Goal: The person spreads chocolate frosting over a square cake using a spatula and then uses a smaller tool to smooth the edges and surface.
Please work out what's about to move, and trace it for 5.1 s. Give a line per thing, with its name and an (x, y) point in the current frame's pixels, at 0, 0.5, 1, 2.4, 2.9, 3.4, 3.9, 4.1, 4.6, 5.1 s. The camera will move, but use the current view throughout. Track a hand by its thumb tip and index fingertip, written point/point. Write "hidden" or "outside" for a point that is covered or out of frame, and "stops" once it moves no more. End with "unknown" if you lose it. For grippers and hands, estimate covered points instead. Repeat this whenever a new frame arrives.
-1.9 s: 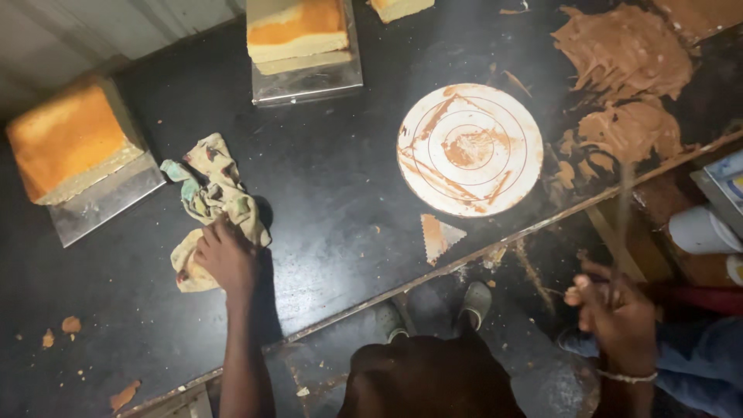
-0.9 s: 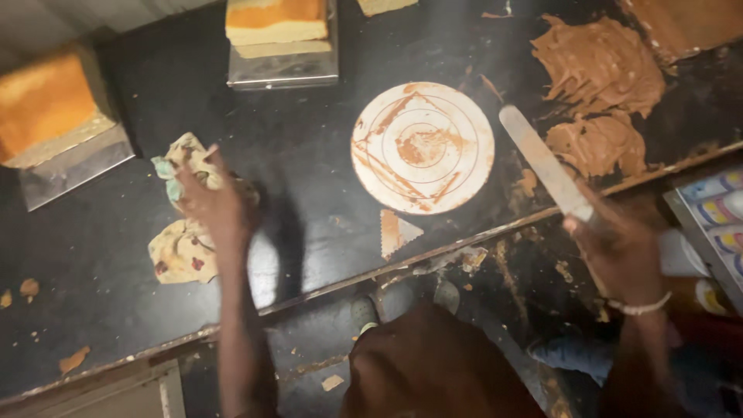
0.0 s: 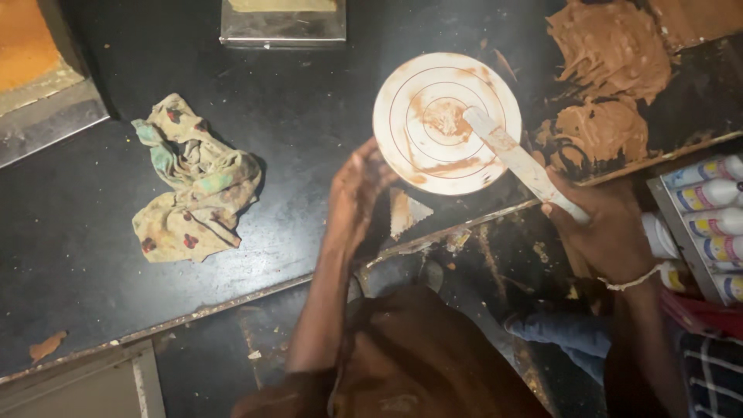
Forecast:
long metal icing spatula: (528, 168) (518, 167) (508, 163) (465, 187) (498, 145) (508, 176) (567, 217) (588, 219) (605, 181) (556, 239)
white round cake turntable: (447, 123) (456, 119) (455, 121) (460, 125) (458, 127) (455, 125) (453, 130) (454, 126) (446, 137) (451, 140)
left hand: (370, 159)/(387, 148) (423, 194)/(429, 176) (450, 224)/(458, 210) (404, 190)/(427, 179) (430, 194)/(444, 193) (414, 191)/(428, 185) (397, 167)/(403, 159) (396, 162)/(398, 154) (395, 164)/(400, 158) (411, 153)/(414, 146)
right hand: (545, 205)/(551, 169) (538, 211)/(541, 174) (526, 207)/(533, 175) (489, 228)/(492, 191) (535, 198)/(521, 166) (533, 234)/(539, 201) (573, 269)/(572, 246) (585, 259)/(594, 230) (602, 210)/(614, 185) (577, 259)/(572, 230)

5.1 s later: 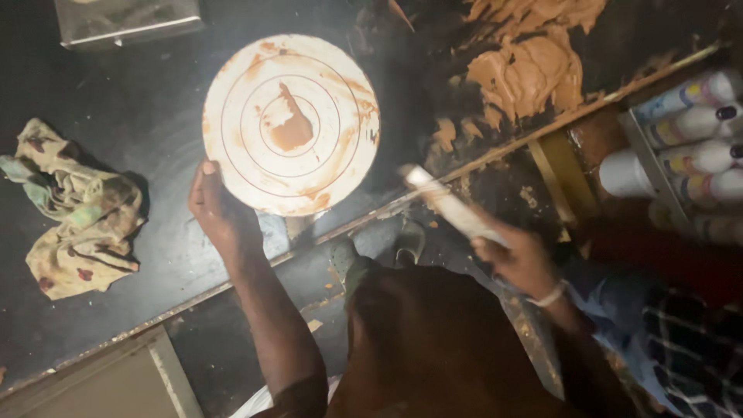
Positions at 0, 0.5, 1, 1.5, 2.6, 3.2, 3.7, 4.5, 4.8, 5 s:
long metal icing spatula: (459, 212) (467, 164) (413, 196) (641, 112) (467, 156) (610, 101) (464, 150) (506, 167) (472, 151) (447, 193)
right hand: (480, 234)/(478, 200) (496, 212)/(479, 172) (444, 234)/(440, 216) (629, 130)/(648, 101) (479, 191)/(478, 171) (620, 160)/(621, 129) (502, 187)/(493, 161) (514, 214)/(513, 198) (489, 197)/(497, 187) (472, 220)/(477, 188)

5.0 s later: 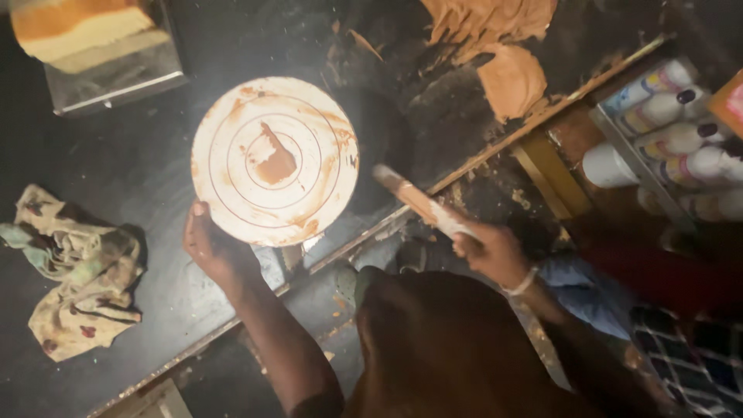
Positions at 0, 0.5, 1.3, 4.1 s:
long metal icing spatula: (432, 209) (460, 154) (458, 145) hidden
white round cake turntable: (275, 160) (273, 162) (268, 165) (261, 166)
left hand: (198, 205)/(216, 186) (200, 209)/(216, 187) (218, 205)/(227, 189) outside
right hand: (459, 231)/(459, 200) (493, 196)/(477, 168) (467, 189)/(470, 168) (497, 133)/(512, 105)

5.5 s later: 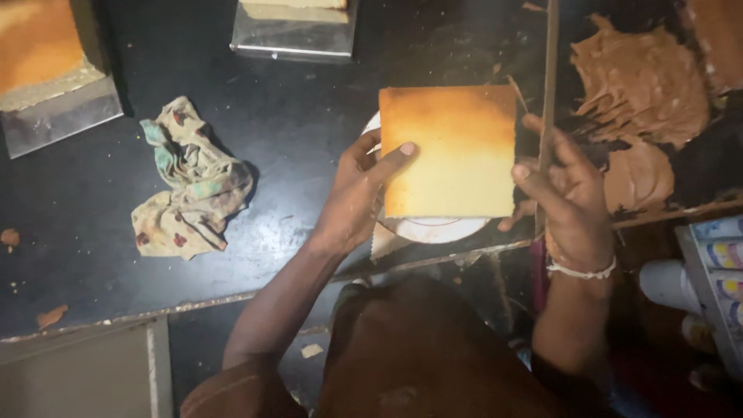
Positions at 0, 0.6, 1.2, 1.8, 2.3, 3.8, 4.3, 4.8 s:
long metal icing spatula: (548, 122) (543, 135) (527, 133) (539, 118) (548, 189) hidden hidden hidden
white round cake turntable: (435, 168) (435, 168) (435, 168) (435, 168) (435, 168) (451, 177) (443, 180) (449, 176)
square sponge cake slice: (447, 151) (455, 160) (451, 162) (449, 164) (463, 165) (483, 173) (469, 181) (462, 176)
left hand: (408, 149)/(407, 131) (409, 161)/(396, 137) (405, 165)/(397, 142) (406, 168)/(385, 134) (360, 183)/(349, 159) (409, 237)/(410, 218) (393, 231)/(392, 209) (394, 229)/(396, 210)
right hand: (522, 170)/(529, 119) (514, 165)/(528, 117) (500, 167)/(508, 122) (518, 161)/(537, 117) (537, 224)/(567, 194) (489, 189)/(506, 159) (491, 184)/(514, 161) (451, 205)/(463, 157)

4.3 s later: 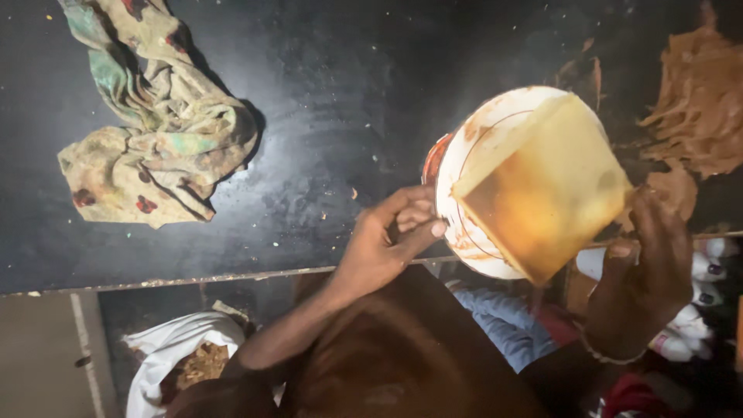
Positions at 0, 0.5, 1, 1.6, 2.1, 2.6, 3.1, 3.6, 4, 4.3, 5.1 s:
white round cake turntable: (522, 182) (528, 178) (523, 173) (525, 165) (520, 164) (533, 158) (536, 171) (598, 212) (598, 212) (598, 212) (513, 168)
square sponge cake slice: (546, 189) (552, 189) (541, 178) (543, 169) (542, 159) (560, 150) (537, 153) (500, 159) (496, 165) (509, 165) (520, 158)
left hand: (442, 228)/(444, 197) (440, 223)/(445, 196) (447, 236)/(446, 214) (447, 229)/(458, 205) (457, 246)/(466, 231) (451, 229)/(455, 205) (437, 199)/(435, 172) (534, 212)/(504, 120) (530, 216)/(503, 129) (527, 225)/(512, 137) (436, 195)/(441, 167)
right hand: (618, 236)/(637, 203) (560, 248)/(592, 186) (499, 233)/(530, 155) (522, 239)/(569, 154) (503, 257)/(520, 152) (520, 250)/(567, 148) (570, 265)/(600, 160) (696, 259)/(684, 165) (673, 266)/(684, 175) (627, 302)/(665, 198) (564, 274)/(634, 206)

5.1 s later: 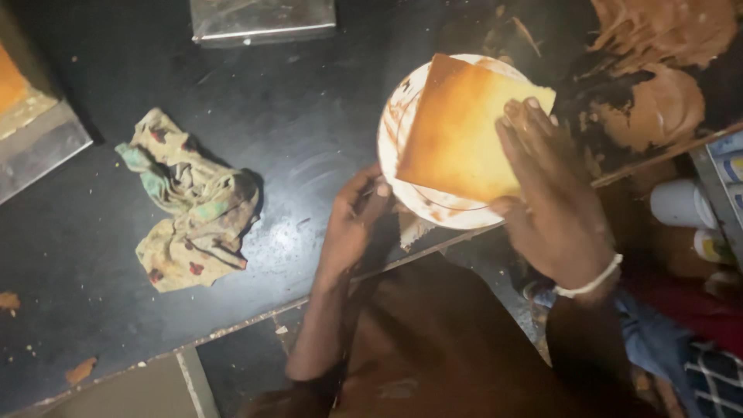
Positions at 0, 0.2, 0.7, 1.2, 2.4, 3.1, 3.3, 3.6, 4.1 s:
stained patterned cloth: (194, 207) (194, 207) (194, 207) (184, 198) (182, 226) (176, 247) (156, 228) (138, 189) (152, 159)
white round cake turntable: (464, 140) (470, 146) (472, 127) stops
left hand: (389, 186)/(390, 164) (396, 194)/(397, 172) (289, 186)/(259, 160) (202, 227)/(183, 209) (195, 239)/(160, 214) (184, 264)/(161, 223) (197, 255)/(177, 222) (146, 197)/(129, 179) (205, 162)/(160, 170)
right hand: (493, 200)/(512, 123) (433, 201)/(470, 107) (433, 257)/(414, 194) (216, 204)/(211, 174) (179, 202)/(170, 200) (157, 271)/(131, 258) (149, 202)/(144, 172) (190, 251)/(183, 184) (550, 249)/(562, 253)

